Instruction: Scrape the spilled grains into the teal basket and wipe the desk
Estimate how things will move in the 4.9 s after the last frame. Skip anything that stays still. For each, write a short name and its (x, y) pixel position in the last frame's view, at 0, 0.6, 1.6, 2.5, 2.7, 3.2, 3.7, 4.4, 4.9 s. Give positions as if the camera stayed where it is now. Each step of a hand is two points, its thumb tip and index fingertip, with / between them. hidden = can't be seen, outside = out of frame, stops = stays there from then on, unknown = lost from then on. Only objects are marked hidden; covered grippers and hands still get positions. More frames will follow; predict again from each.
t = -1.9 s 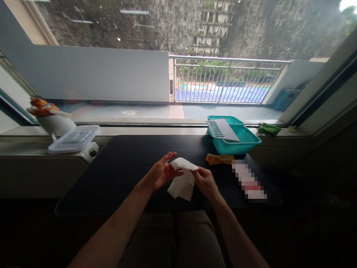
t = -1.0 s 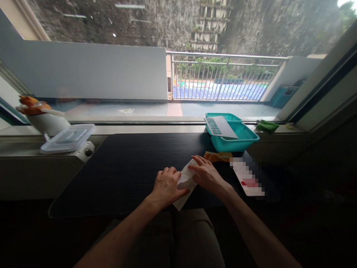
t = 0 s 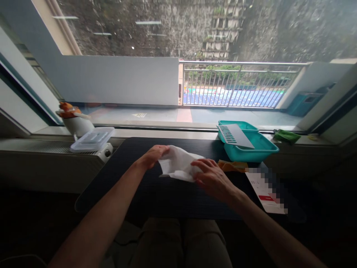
white paper tissue: (178, 164) (186, 153) (184, 180) (186, 180) (187, 180) (189, 181) (187, 180) (185, 191) (184, 187)
left hand: (175, 149)/(176, 152) (170, 123)/(171, 124) (174, 167)/(171, 172) (168, 173)/(167, 161) (169, 174)/(166, 163) (182, 184)/(183, 173) (180, 165)/(178, 163) (170, 199)/(171, 200) (168, 183)/(163, 186)
right hand: (197, 178)/(194, 180) (199, 127)/(193, 125) (201, 170)/(200, 175) (205, 169)/(205, 160) (207, 170)/(207, 161) (200, 175)/(195, 167) (201, 168)/(197, 167) (205, 199)/(202, 194) (204, 187)/(204, 177)

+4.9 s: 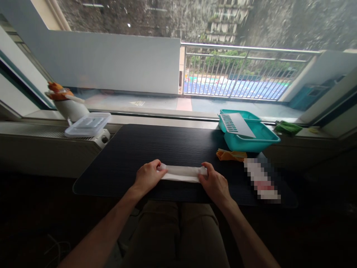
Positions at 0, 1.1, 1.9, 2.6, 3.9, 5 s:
white paper tissue: (182, 173) (183, 173) (201, 178) (198, 178) (233, 189) (232, 178)
left hand: (166, 169)/(162, 171) (175, 165)/(172, 160) (198, 167)/(196, 166) (194, 173)/(191, 172) (202, 199)/(209, 184) (229, 202)/(228, 184)
right hand: (202, 174)/(202, 165) (175, 194)/(174, 180) (210, 196)/(201, 189) (200, 175)/(197, 162) (225, 201)/(220, 187) (235, 194)/(230, 182)

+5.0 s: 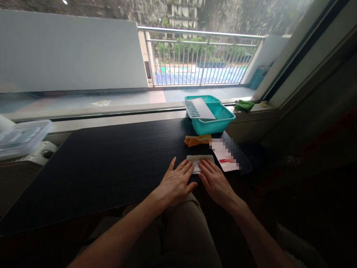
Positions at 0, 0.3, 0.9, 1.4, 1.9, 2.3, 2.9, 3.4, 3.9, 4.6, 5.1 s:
white paper tissue: (199, 163) (197, 153) (183, 179) (158, 186) (160, 184) (162, 181) (166, 159) (174, 154) (174, 151) (171, 130) (169, 125)
orange cloth: (197, 140) (197, 140) (197, 140) (197, 140) (197, 140) (197, 140) (197, 140) (197, 140) (197, 140) (200, 138) (206, 142)
left hand: (197, 186)/(196, 169) (197, 172)/(196, 159) (181, 200)/(183, 178) (147, 211)/(156, 188) (151, 211)/(159, 187) (161, 200)/(161, 178) (166, 181)/(166, 166) (175, 171)/(174, 158) (171, 164)/(173, 154) (166, 138)/(170, 133) (167, 134)/(169, 129)
right hand: (202, 177)/(198, 167) (199, 164)/(196, 156) (186, 191)/(183, 178) (163, 201)/(158, 186) (163, 201)/(159, 186) (168, 191)/(162, 180) (171, 177)/(167, 166) (179, 168)/(175, 159) (179, 162)/(174, 154) (173, 137)/(170, 135) (171, 130)/(168, 130)

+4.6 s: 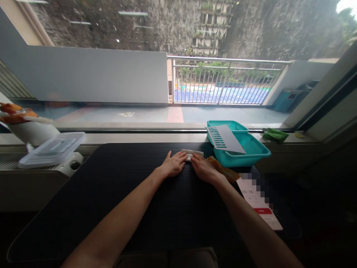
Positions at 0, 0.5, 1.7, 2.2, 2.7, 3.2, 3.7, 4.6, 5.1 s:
white paper tissue: (191, 156) (189, 149) (206, 162) (201, 161) (210, 180) (208, 188) (206, 175) (187, 156) (184, 160)
orange cloth: (224, 170) (231, 177) (239, 216) (242, 203) (249, 211) (243, 205) (246, 205) (240, 204) (240, 204)
left hand: (185, 165)/(190, 159) (187, 159)/(189, 153) (198, 171)/(205, 165) (196, 172)/(201, 165) (204, 196)/(210, 184) (199, 201)/(208, 188) (195, 186)/(204, 176) (179, 161)/(186, 157) (176, 164)/(183, 162)
right hand: (193, 165)/(189, 161) (191, 156)/(188, 155) (204, 170)/(204, 164) (200, 168)/(199, 163) (212, 192)/(209, 180) (208, 197)/(207, 184) (207, 186)/(205, 175) (188, 165)/(186, 156) (186, 169)/(184, 160)

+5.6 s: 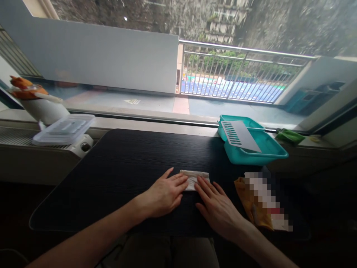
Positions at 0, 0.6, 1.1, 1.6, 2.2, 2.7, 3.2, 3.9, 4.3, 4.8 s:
white paper tissue: (194, 179) (195, 208) (192, 211) (190, 220) (183, 204) (177, 192) (176, 199) (152, 211) (179, 216) (166, 218)
left hand: (182, 188)/(192, 181) (184, 224)/(194, 212) (181, 244)/(191, 224) (177, 255)/(190, 229) (176, 250)/(182, 218) unknown
right hand: (199, 197)/(194, 181) (203, 230)/(194, 209) (201, 243)/(192, 220) (202, 248)/(190, 225) (190, 240)/(184, 214) (181, 218)/(177, 197) (174, 219)/(169, 202) (144, 245)/(142, 219) (166, 240)/(159, 218) (172, 229)/(163, 214)

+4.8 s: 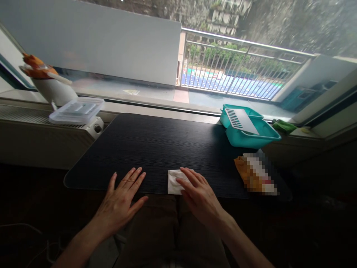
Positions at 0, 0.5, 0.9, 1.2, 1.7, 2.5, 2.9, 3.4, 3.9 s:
white paper tissue: (180, 181) (201, 170) (193, 187) (224, 189) (196, 186) (145, 184) (108, 178) (92, 179) (128, 172)
left hand: (146, 196)/(147, 173) (145, 195)/(147, 173) (146, 196)/(147, 173) (151, 199)/(153, 175) (139, 197)/(139, 173) (90, 190)/(89, 172) (78, 186)/(80, 171) (48, 177)/(73, 171) unknown
right hand: (185, 189)/(176, 178) (208, 172)/(202, 172) (198, 196)/(187, 187) (224, 198)/(213, 185) (198, 198)/(188, 184) (145, 195)/(134, 183) (112, 193)/(102, 183) (84, 204)/(82, 184) (127, 189)/(132, 170)

